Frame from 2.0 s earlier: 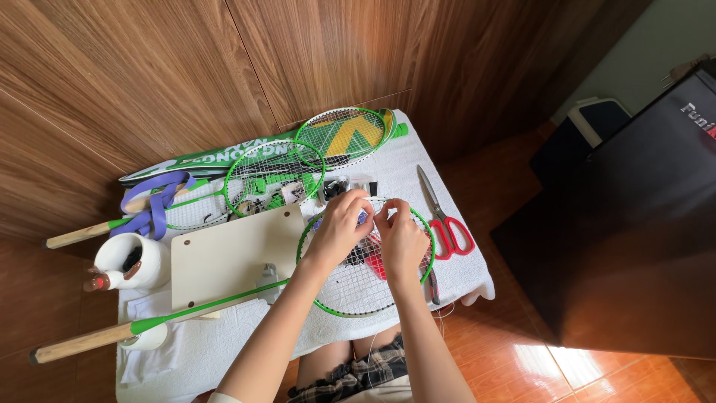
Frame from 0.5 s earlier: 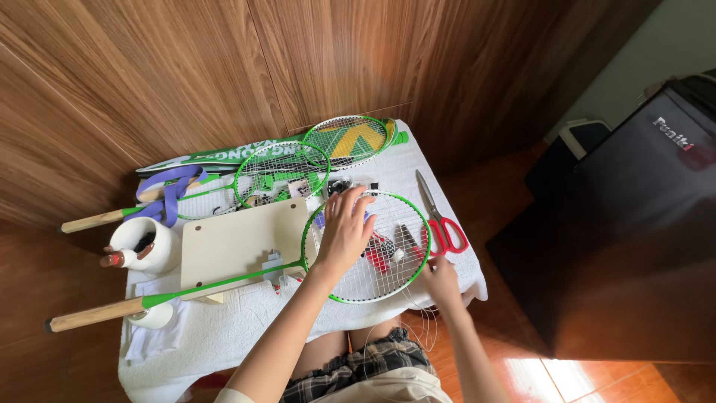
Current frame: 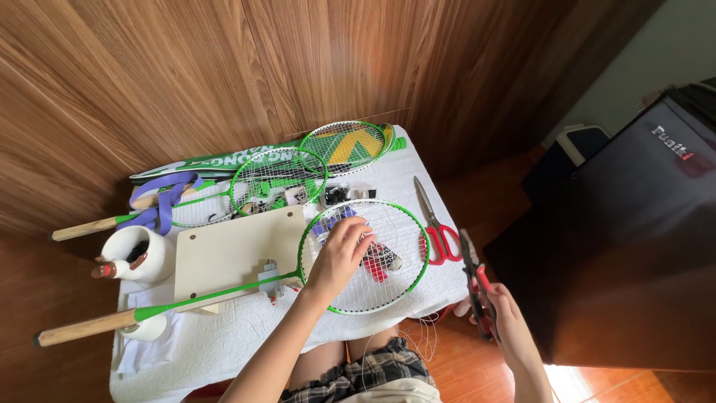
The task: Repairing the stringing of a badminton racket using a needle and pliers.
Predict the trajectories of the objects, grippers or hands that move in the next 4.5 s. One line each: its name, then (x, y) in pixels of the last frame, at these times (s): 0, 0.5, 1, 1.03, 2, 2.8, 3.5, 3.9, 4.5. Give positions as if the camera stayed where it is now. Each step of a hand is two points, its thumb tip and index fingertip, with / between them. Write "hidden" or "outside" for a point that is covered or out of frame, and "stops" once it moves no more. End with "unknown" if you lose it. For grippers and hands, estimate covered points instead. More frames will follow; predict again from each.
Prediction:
red and black pliers: (478, 287) (428, 247) (419, 249) (418, 249) (403, 240) (389, 246) (385, 249) stops
left hand: (375, 241)/(367, 231) (366, 238)/(367, 233) (363, 233)/(363, 229) (363, 233)/(363, 229) (349, 233)/(360, 210) (368, 197)/(363, 207) stops
right hand: (489, 291)/(474, 293) (449, 242)/(433, 245) (436, 244)/(427, 244) (435, 245)/(428, 244) (406, 259)/(411, 270) (394, 260)/(386, 274) (392, 262)/(379, 272) (393, 259)/(377, 267) (390, 258)/(372, 268)

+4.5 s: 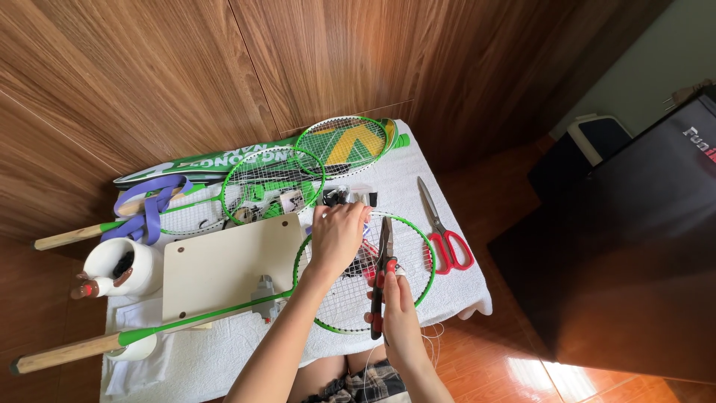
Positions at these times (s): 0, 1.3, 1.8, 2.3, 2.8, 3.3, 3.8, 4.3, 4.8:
red and black pliers: (384, 269) (384, 271) (411, 299) (481, 290) (464, 272) (416, 278) (394, 272) stops
loose white racket string: (432, 340) (432, 340) (432, 340) (432, 340) (432, 340) (432, 340) (432, 340) (417, 357) (399, 358)
left hand: (367, 209)/(362, 219) (364, 214)/(367, 213) (390, 252)/(379, 221) (367, 255)/(375, 256) (340, 248)/(356, 248) (378, 267)/(366, 244) (360, 273)/(383, 259) (368, 262)/(382, 252) (369, 276)/(378, 266)
right hand: (392, 274)/(373, 284) (396, 275)/(376, 280) (425, 307)/(406, 301) (484, 307)/(479, 304) (478, 282)/(463, 288) (421, 298)/(432, 285) (446, 275)/(449, 251) (385, 230)/(388, 223) (376, 223)/(385, 229)

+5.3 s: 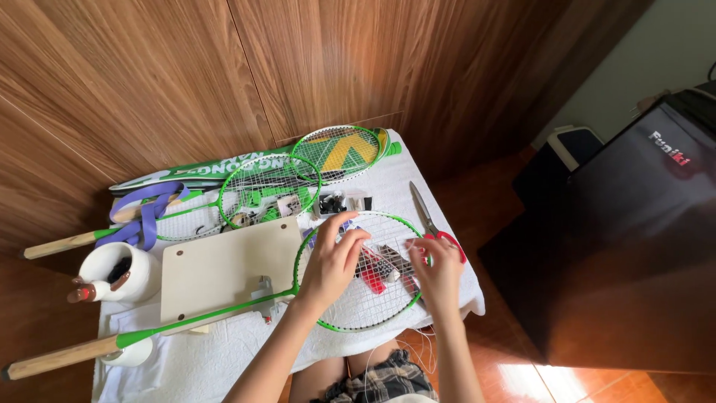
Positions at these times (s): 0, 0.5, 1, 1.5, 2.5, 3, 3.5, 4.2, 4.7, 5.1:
left hand: (363, 242)/(364, 237) (360, 242)/(360, 238) (358, 240)/(359, 236) (359, 240)/(361, 235) (359, 241)/(361, 237) (359, 238)/(362, 233) (358, 230)/(364, 220) (354, 232)/(377, 206) stops
right hand: (413, 242)/(412, 242) (396, 247)/(404, 242) (403, 261)/(405, 251) (383, 249)/(396, 239) (385, 253)/(398, 241) (402, 258)/(404, 250) (409, 258)/(406, 254) (413, 245)/(416, 235) (402, 252)/(408, 242) (406, 264)/(400, 261)

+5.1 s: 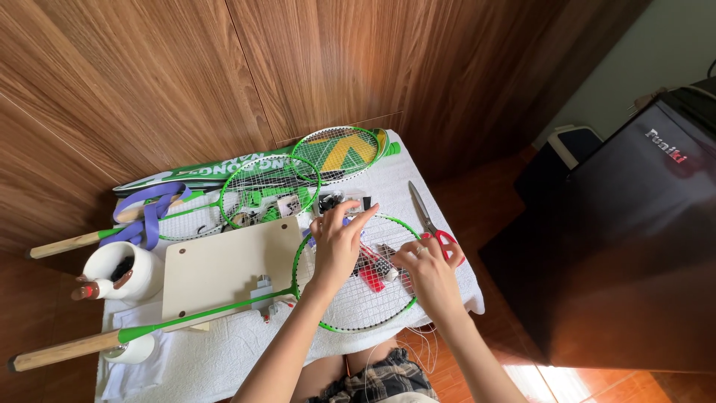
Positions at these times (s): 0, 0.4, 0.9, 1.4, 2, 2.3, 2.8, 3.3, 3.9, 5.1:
loose white racket string: (420, 347) (419, 347) (420, 347) (424, 345) (417, 348) (417, 347) (422, 344) (419, 346) (431, 330) (429, 339)
left hand: (358, 229)/(374, 207) (373, 232)/(377, 215) (376, 230)/(371, 226) (368, 224)/(375, 217) (375, 224)/(377, 219) (383, 228)/(377, 221) (389, 227)/(379, 216) (384, 229)/(376, 203) (372, 233)/(375, 208) (371, 229)/(377, 205)
right hand: (404, 264)/(398, 260) (424, 300)/(411, 295) (440, 298)/(428, 296) (418, 268)/(424, 248) (390, 234)/(393, 229) (396, 238)/(398, 231) (399, 244)/(401, 235) (391, 228)/(395, 217) (379, 226)/(382, 224) (383, 225)/(386, 226)

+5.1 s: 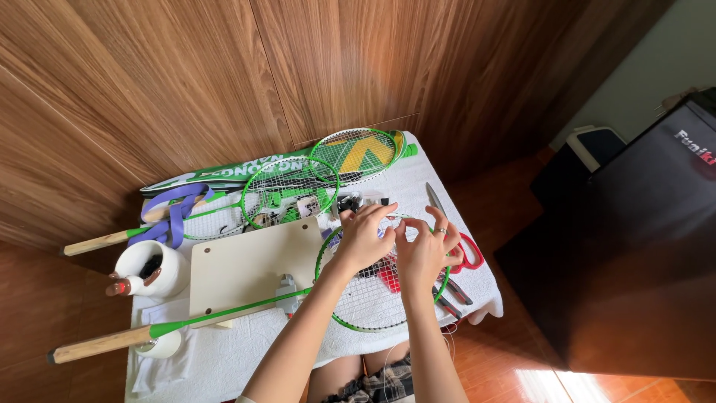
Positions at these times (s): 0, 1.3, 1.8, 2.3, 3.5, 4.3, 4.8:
left hand: (390, 229)/(395, 206) (387, 230)/(395, 206) (387, 232)/(396, 207) (385, 231)/(395, 205) (385, 233)/(395, 205) (393, 228)/(394, 206) (411, 226)/(401, 227)
right hand: (401, 225)/(404, 227) (400, 226)/(403, 226) (401, 223)/(407, 224) (398, 226)/(404, 226) (400, 228)/(405, 227) (408, 224)/(416, 220) (428, 213)/(416, 217)

